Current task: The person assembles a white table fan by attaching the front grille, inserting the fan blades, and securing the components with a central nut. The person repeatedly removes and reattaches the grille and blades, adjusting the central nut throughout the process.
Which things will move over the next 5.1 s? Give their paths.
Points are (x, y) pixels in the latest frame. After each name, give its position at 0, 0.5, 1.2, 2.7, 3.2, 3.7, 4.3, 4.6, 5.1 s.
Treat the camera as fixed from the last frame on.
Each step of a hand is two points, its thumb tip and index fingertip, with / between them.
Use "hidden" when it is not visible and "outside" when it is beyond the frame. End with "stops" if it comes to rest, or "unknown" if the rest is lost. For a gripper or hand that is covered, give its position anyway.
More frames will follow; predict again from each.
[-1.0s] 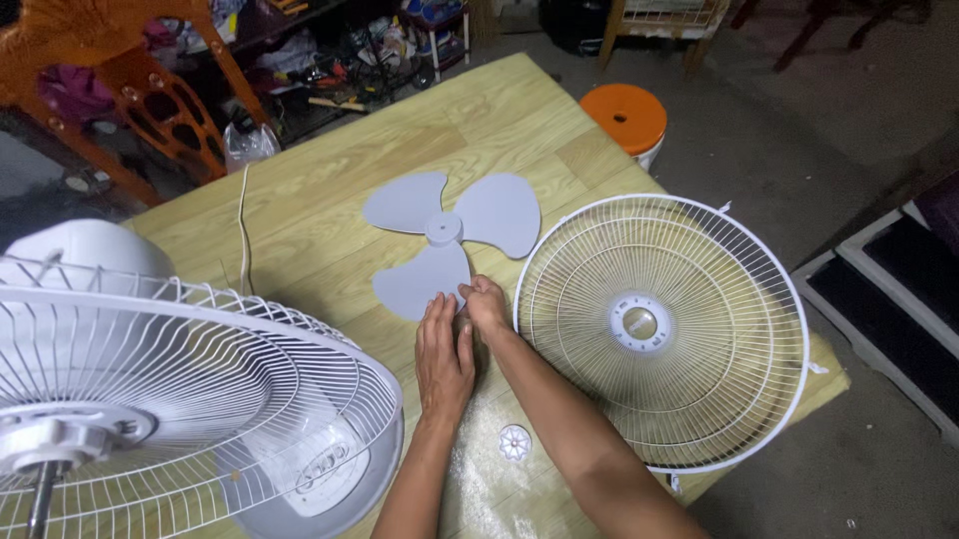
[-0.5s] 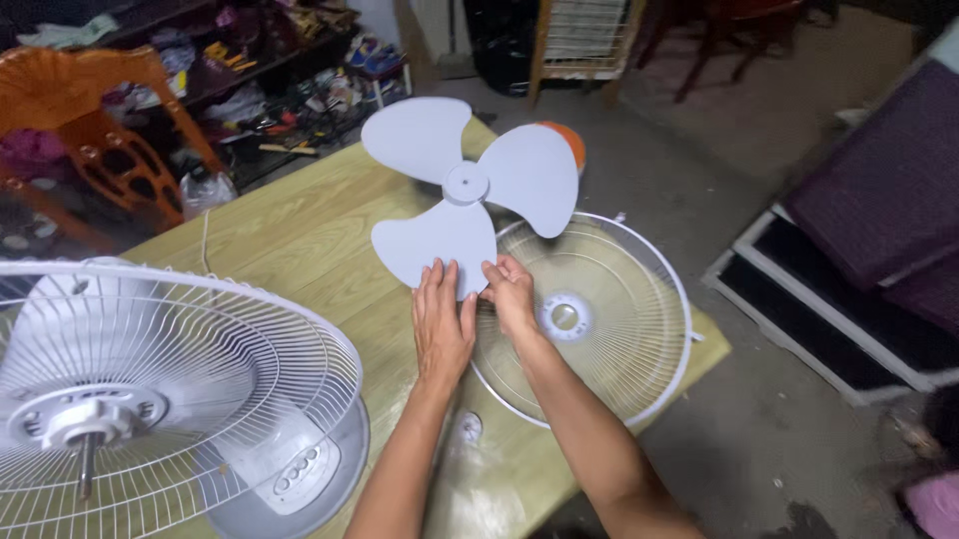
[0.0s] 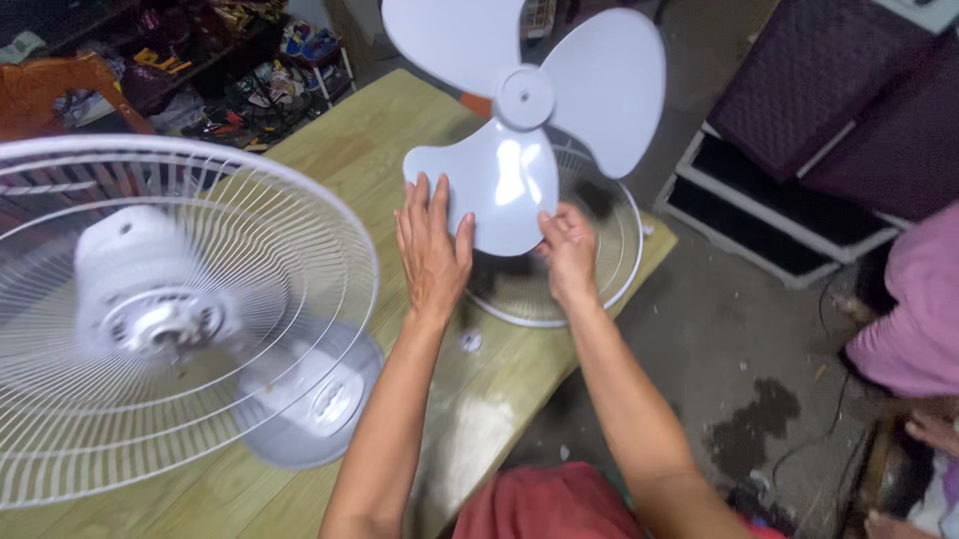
light grey three-blade fan propeller: (523, 99) (431, 229) (319, 392) (266, 361) (254, 357) (246, 358) (258, 348) (230, 353) (221, 354)
left hand: (470, 219)/(440, 178) (298, 345)/(279, 318) (196, 503)/(194, 475) outside outside outside outside outside outside
right hand: (542, 213)/(542, 209) (470, 358)/(468, 348) (322, 410)/(360, 345) (254, 400)/(288, 349) (241, 381)/(286, 337) (227, 372)/(276, 335) (239, 386)/(291, 340) (215, 394)/(256, 352) (205, 399)/(241, 358)

